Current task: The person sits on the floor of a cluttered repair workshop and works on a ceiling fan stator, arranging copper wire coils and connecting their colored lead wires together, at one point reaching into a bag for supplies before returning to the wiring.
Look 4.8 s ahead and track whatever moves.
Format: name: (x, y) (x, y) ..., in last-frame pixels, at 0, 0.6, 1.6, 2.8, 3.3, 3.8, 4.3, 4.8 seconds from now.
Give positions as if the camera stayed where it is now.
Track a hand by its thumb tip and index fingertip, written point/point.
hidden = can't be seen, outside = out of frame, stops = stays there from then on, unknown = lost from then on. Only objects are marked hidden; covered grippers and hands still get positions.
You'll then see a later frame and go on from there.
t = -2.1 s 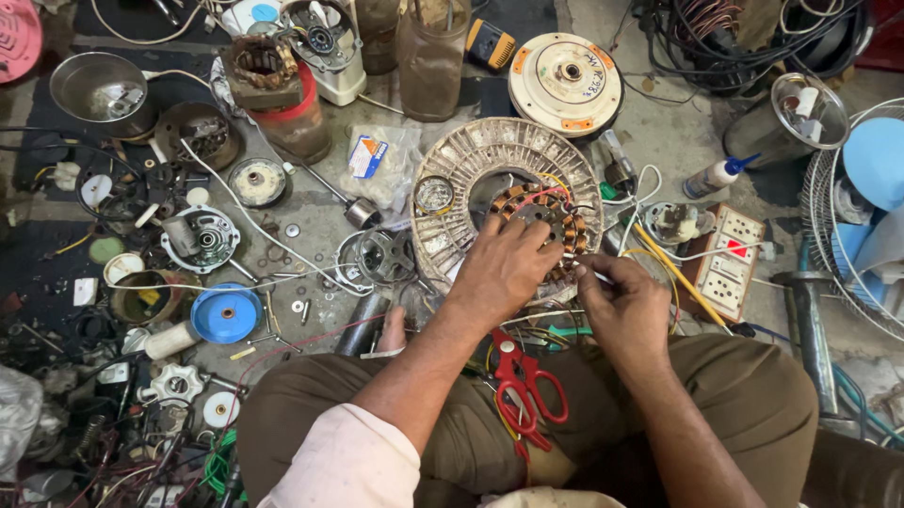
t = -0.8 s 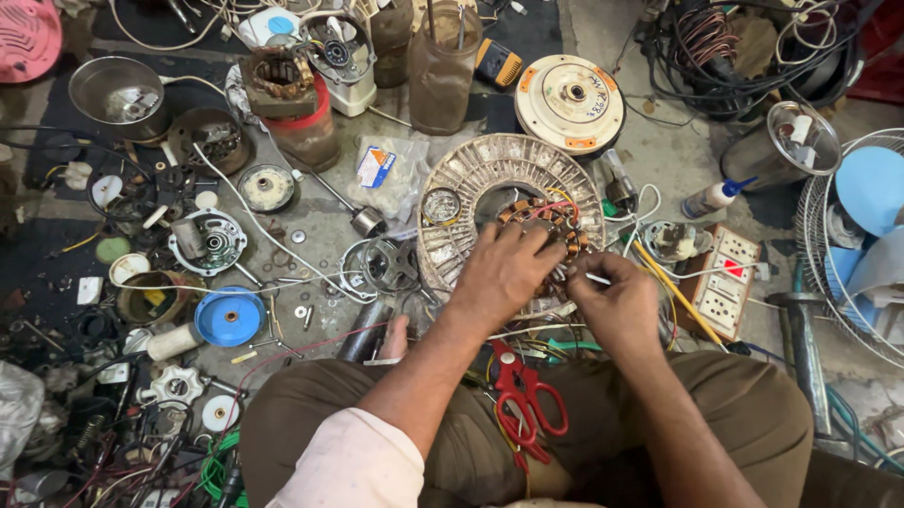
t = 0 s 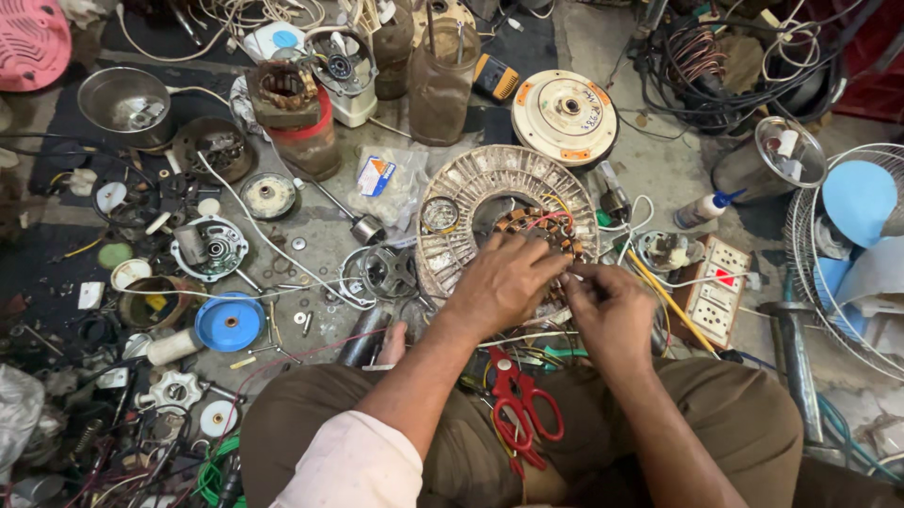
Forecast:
left hand: (544, 280)/(558, 263) (541, 277)/(560, 261) (545, 276)/(541, 264) (549, 290)/(556, 284) (554, 292)/(554, 285) (554, 296)/(559, 286) stops
right hand: (568, 281)/(576, 271) (568, 277)/(580, 278) (562, 299)/(566, 296) (582, 290)/(578, 291) (576, 306)/(573, 305) (574, 312)/(579, 301) (577, 301)/(585, 290) (578, 307)/(582, 293)

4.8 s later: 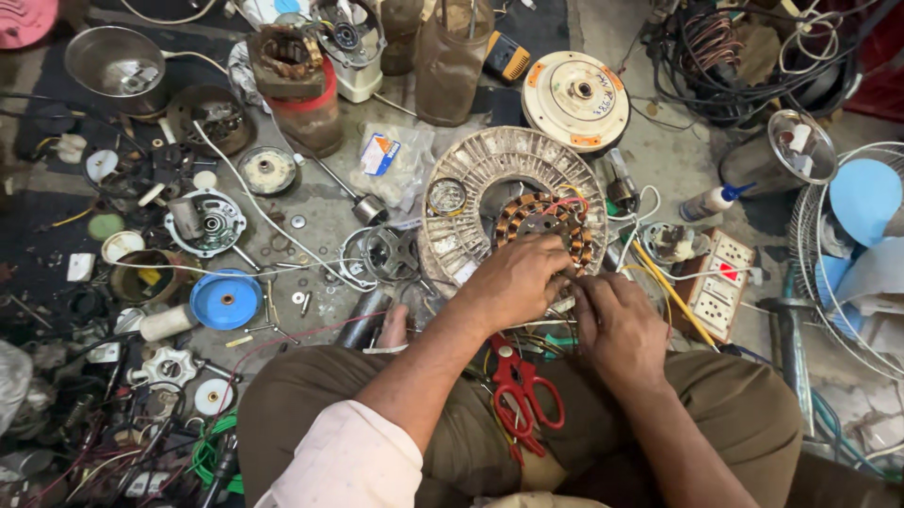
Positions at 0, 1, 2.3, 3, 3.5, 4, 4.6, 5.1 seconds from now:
left hand: (564, 287)/(564, 271) (564, 285)/(566, 272) (563, 287)/(564, 277) (565, 285)/(565, 273) (568, 285)/(568, 273) (568, 285)/(568, 274) (551, 271)/(568, 261) (548, 268)/(565, 253)
right hand: (580, 296)/(585, 283) (585, 295)/(591, 288) (584, 301)/(591, 293) (585, 293)/(583, 295) (592, 288)/(575, 291) (591, 294)/(584, 298) (578, 284)/(572, 277) (559, 280)/(559, 279)

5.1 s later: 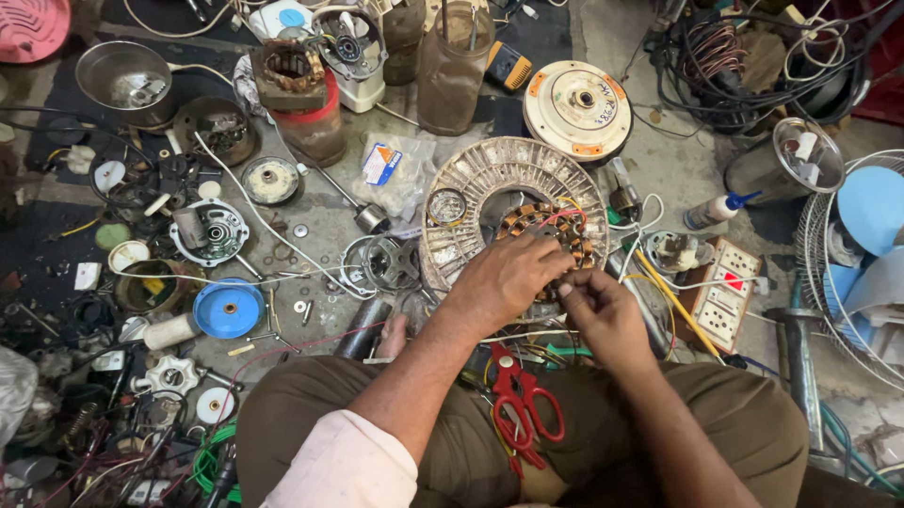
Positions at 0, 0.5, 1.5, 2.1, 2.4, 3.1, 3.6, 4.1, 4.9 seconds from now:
short white insulation sleeve: hidden (554, 268) (570, 261) (581, 259) (579, 261) (576, 264) (569, 266) (556, 271) hidden
left hand: (549, 277)/(567, 262) (533, 272)/(538, 251) (551, 266)/(553, 249) (564, 270)/(571, 242) (566, 259)/(559, 238) (567, 262)/(562, 238) (535, 260)/(549, 243) (538, 232)/(550, 214) (553, 244)/(569, 231)
right hand: (562, 289)/(562, 287) (557, 284)/(567, 284) (585, 268)/(583, 270) (596, 268)/(593, 265) (590, 274)/(592, 275) (580, 273)/(585, 268) (570, 284)/(578, 267) (555, 287)/(565, 294) (546, 285)/(553, 286)

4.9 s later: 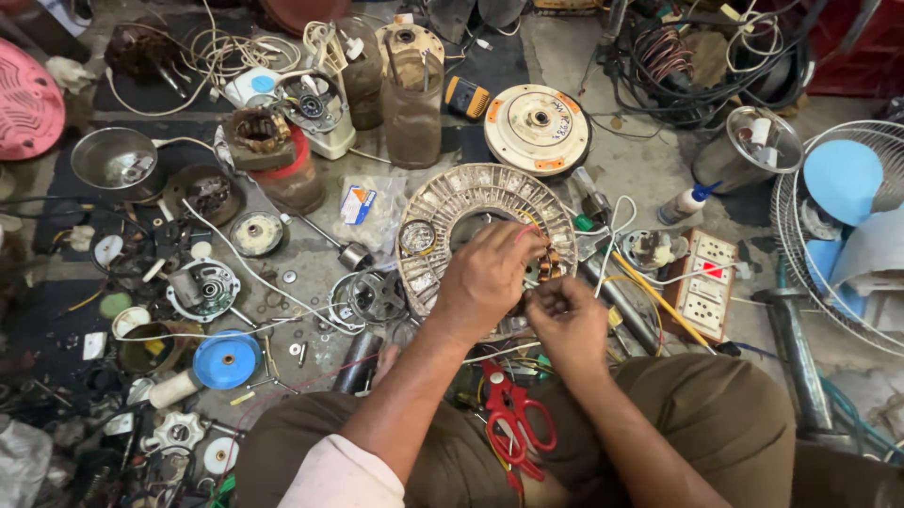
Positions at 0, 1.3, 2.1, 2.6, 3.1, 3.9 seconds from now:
copper-wound fan stator with colored leads: (516, 267) (511, 268) (497, 259) stops
short white insulation sleeve: hidden (526, 288) (516, 282) (518, 270) hidden hidden
left hand: (526, 258)/(538, 243) (508, 285)/(515, 271) (488, 276)/(508, 268) (495, 260)/(514, 253) (488, 270)/(507, 259) (528, 207)/(520, 202)
right hand: (533, 297)/(540, 297) (524, 301)/(534, 285) (535, 296)/(535, 276) (519, 285)/(529, 267) (514, 283)/(523, 270) (508, 281)/(517, 265)

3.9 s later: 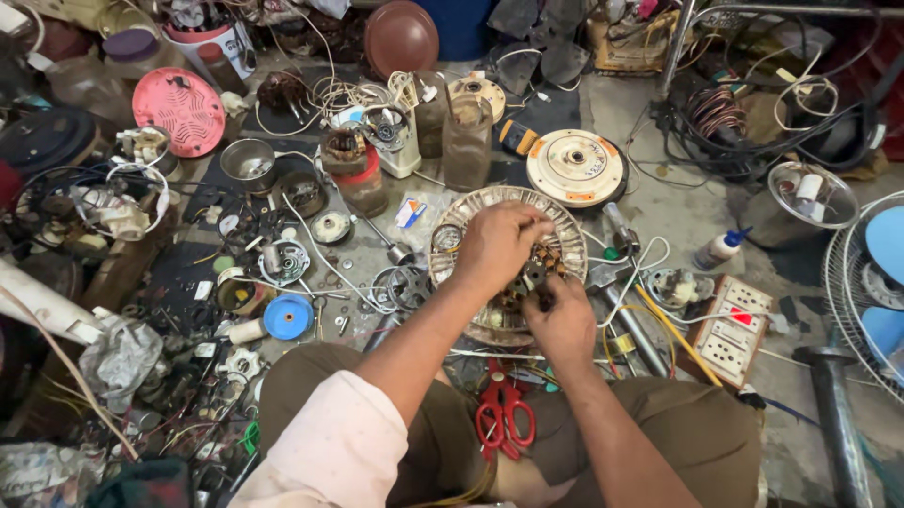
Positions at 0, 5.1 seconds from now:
left hand: (548, 226)/(543, 223) (345, 341)/(336, 317)

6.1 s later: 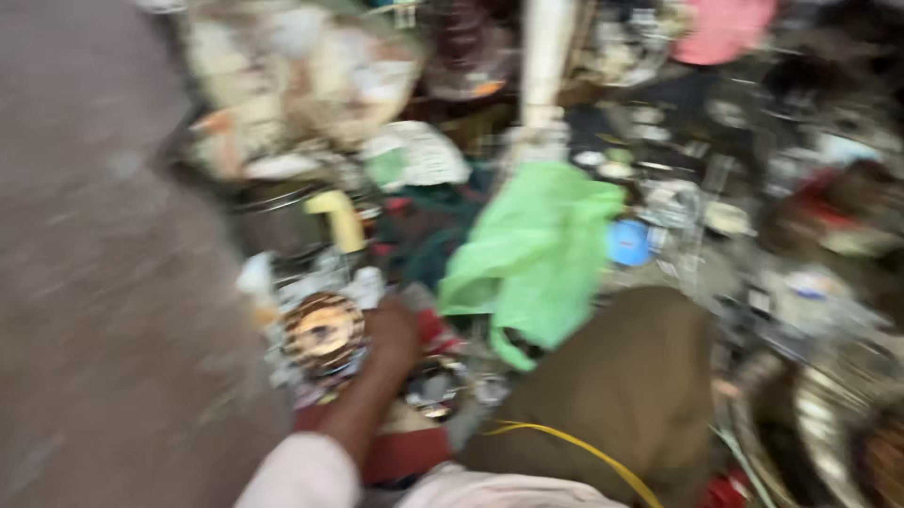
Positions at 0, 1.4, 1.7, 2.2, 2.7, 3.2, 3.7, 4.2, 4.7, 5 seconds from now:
copper-wound fan stator with colored leads: hidden outside outside outside outside outside outside (876, 483) (880, 483) (885, 488)
length of thin binding thread: hidden hidden (760, 419) (772, 469) outside outside outside outside outside outside
left hand: (407, 330)/(402, 324) outside (616, 222)/(610, 224) outside (746, 432)/(748, 434) outside (794, 475)/(789, 462) (810, 459)/(839, 450) (798, 469)/(823, 454) (800, 476)/(822, 457)

